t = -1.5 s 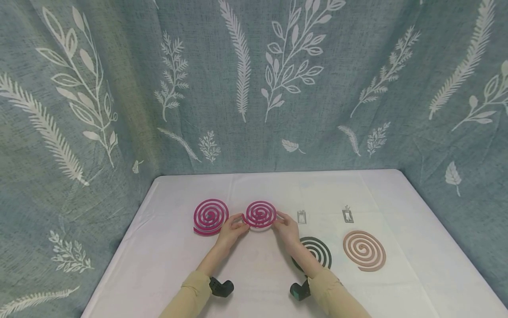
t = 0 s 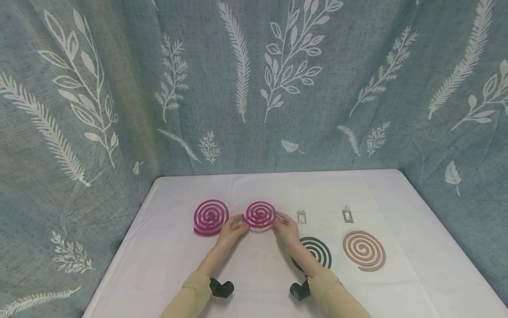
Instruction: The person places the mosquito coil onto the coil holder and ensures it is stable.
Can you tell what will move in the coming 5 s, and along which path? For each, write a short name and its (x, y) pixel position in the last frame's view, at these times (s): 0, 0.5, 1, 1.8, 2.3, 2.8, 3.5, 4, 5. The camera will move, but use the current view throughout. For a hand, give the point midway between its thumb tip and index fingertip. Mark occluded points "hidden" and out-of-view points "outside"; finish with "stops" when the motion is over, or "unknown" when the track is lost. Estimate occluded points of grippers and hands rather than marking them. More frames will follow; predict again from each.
left hand: (236, 218) (235, 219) (235, 218) (235, 219) (231, 218) (240, 211) (262, 220) (267, 228) (282, 244)
right hand: (266, 215) (266, 215) (266, 215) (266, 216) (269, 216) (273, 216) (288, 222) (298, 230) (313, 236)

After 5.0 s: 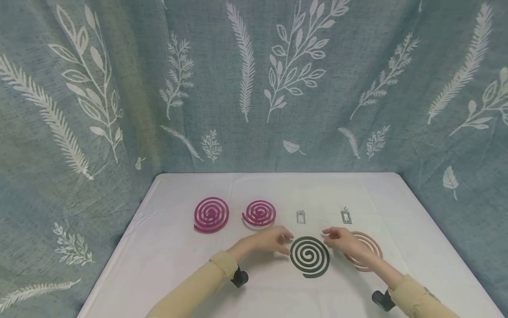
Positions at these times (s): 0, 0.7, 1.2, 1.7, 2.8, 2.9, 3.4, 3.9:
dark green mosquito coil: (310, 256) (310, 256) (310, 256) (309, 256) (309, 250) (308, 249) (308, 245) (307, 240)
right hand: (311, 236) (314, 243) (314, 246) (312, 245) (312, 243) (311, 241) (312, 238) (311, 232)

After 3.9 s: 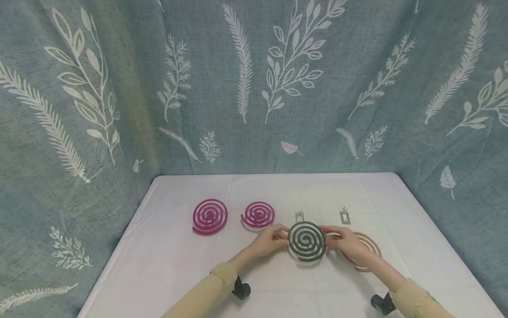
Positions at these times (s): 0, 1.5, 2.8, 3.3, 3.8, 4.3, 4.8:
dark green mosquito coil: (306, 241) (304, 214) (302, 201) (301, 204) (301, 208) (303, 206) (303, 203)
left hand: (279, 234) (274, 211) (277, 202) (276, 205) (277, 208) (279, 205) (279, 203)
right hand: (310, 233) (311, 212) (308, 204) stops

